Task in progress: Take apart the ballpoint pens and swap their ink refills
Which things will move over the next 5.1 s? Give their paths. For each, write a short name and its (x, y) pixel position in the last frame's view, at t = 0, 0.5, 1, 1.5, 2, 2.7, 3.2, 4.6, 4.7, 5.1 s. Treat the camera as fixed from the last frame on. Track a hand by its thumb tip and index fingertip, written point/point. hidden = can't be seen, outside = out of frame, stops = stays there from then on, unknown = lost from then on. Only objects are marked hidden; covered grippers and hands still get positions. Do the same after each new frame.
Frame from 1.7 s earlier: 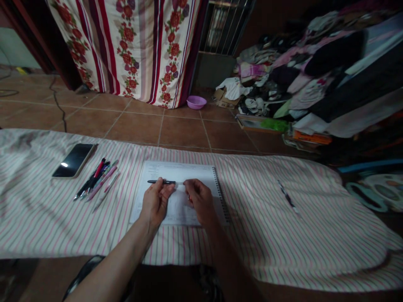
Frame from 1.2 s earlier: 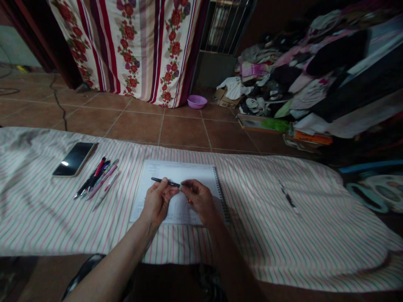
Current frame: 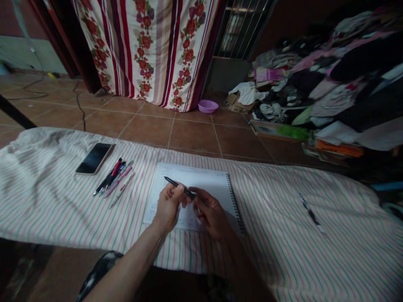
black ballpoint pen: (181, 188) (180, 187) (184, 191) (181, 189) (181, 189) (184, 195) stops
left hand: (185, 184)/(185, 192) (184, 183)/(181, 188) (186, 187)/(185, 193) (185, 186)/(182, 191) (179, 185)/(178, 188) (186, 189)/(184, 193) (186, 191)/(187, 198) stops
right hand: (194, 197)/(189, 190) (192, 196)/(190, 194) (193, 202)/(191, 207) (194, 198)/(190, 201) (195, 196)/(190, 195) (195, 205)/(190, 213) (200, 213)/(194, 215) (198, 208)/(193, 208) (199, 207)/(194, 207) (201, 205)/(198, 194)

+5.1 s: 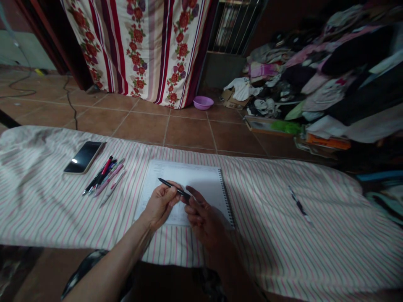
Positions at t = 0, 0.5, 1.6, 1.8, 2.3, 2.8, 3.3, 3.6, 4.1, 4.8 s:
black ballpoint pen: (176, 189) (178, 189) (183, 200) (183, 199) (182, 198) (175, 197) (183, 201) (185, 201) (183, 197) (183, 195)
left hand: (179, 188)/(179, 188) (180, 187)/(180, 187) (173, 208)/(189, 198) (173, 206)/(187, 197) (174, 203)/(185, 192) (182, 199)/(183, 189) (191, 204)/(190, 193) (193, 204)/(192, 193) (191, 200)/(189, 190) (190, 198)/(188, 189)
right hand: (190, 199)/(189, 189) (190, 197)/(185, 191) (188, 203)/(185, 199) (187, 202)/(185, 199) (189, 190)/(184, 194) (196, 190)/(198, 182) (205, 185)/(204, 182) (204, 185)/(202, 180) (200, 186)/(200, 179) (200, 187)/(200, 179)

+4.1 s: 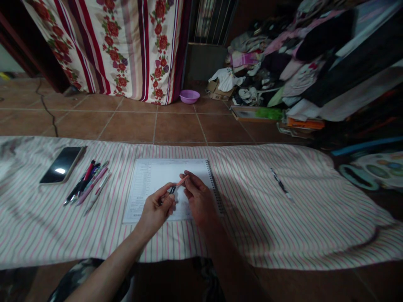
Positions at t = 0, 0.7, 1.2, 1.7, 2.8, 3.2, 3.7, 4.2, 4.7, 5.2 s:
left hand: (177, 194)/(176, 185) (176, 193)/(175, 183) (175, 192)/(174, 182) (175, 192)/(174, 182) (174, 194)/(174, 185) (176, 195)/(175, 189) (164, 198)/(169, 195) (159, 202)/(165, 199) (167, 201)/(167, 203) (165, 199)/(167, 201)
right hand: (185, 179)/(185, 172) (185, 180)/(185, 172) (185, 179)/(185, 172) (185, 180)/(185, 172) (181, 180)/(180, 174) (179, 181)/(177, 175) (175, 192)/(173, 190) (171, 190)/(173, 204) (172, 188)/(177, 208) (175, 187)/(176, 204)

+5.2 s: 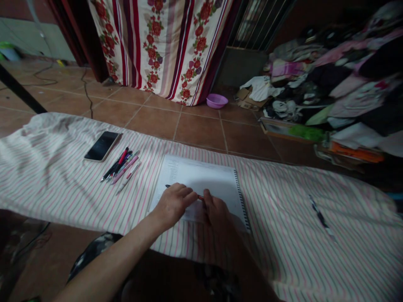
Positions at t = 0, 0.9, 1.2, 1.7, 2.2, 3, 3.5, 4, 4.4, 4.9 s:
black ballpoint pen: (194, 195) (190, 194) (186, 194) (186, 203) (190, 182) (185, 188) (188, 191) (188, 188) (182, 182) (183, 184)
left hand: (192, 200)/(192, 202) (186, 195)/(187, 200) (184, 196)/(187, 202) (190, 206)/(190, 210) (190, 191)/(187, 185) (191, 189)/(190, 192) (195, 191)/(193, 193) (194, 186)/(191, 189) (188, 178)/(184, 179) (188, 180)/(185, 181)
right hand: (204, 190)/(201, 207) (200, 191)/(196, 191) (197, 193)/(190, 197) (192, 199)/(191, 213) (201, 187)/(199, 201) (195, 198)/(199, 217) (204, 192)/(197, 202) (206, 188)/(192, 196) (195, 200)/(194, 194) (199, 193)/(191, 206)

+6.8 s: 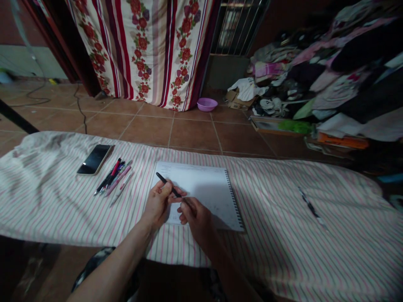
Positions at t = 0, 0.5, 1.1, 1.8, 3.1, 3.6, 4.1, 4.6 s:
black ballpoint pen: (174, 190) (176, 192) (173, 187) (169, 186) (177, 188) (196, 187) (198, 187) (191, 195)
left hand: (174, 182)/(173, 186) (178, 184)/(176, 188) (173, 181)/(174, 186) (168, 178)/(170, 180) (172, 181)/(171, 179) (193, 191)/(190, 186) (196, 194)/(195, 185) (189, 200)/(193, 193)
right hand: (182, 201)/(179, 202) (187, 199)/(184, 213) (184, 200)/(181, 200) (185, 196)/(181, 192) (185, 200)/(184, 189) (211, 185)/(207, 181) (213, 183)/(209, 181) (200, 196)/(194, 190)

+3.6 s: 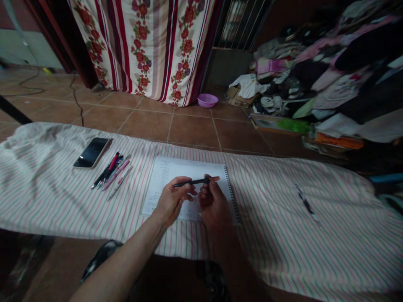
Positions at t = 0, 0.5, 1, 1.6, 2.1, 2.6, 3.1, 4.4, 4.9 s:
black ballpoint pen: (195, 182) (197, 182) (190, 190) (194, 198) (188, 198) (193, 192) (196, 194) (199, 194) (201, 191)
left hand: (192, 186)/(189, 181) (196, 190)/(194, 181) (188, 195)/(192, 188) unknown
right hand: (211, 180)/(207, 176) (212, 178)/(208, 177) (199, 191)/(194, 185) (195, 200)/(188, 190) (195, 201)/(188, 190) (206, 191)/(198, 191) (205, 190)/(196, 189) (211, 185)/(209, 180) (212, 187)/(210, 177)

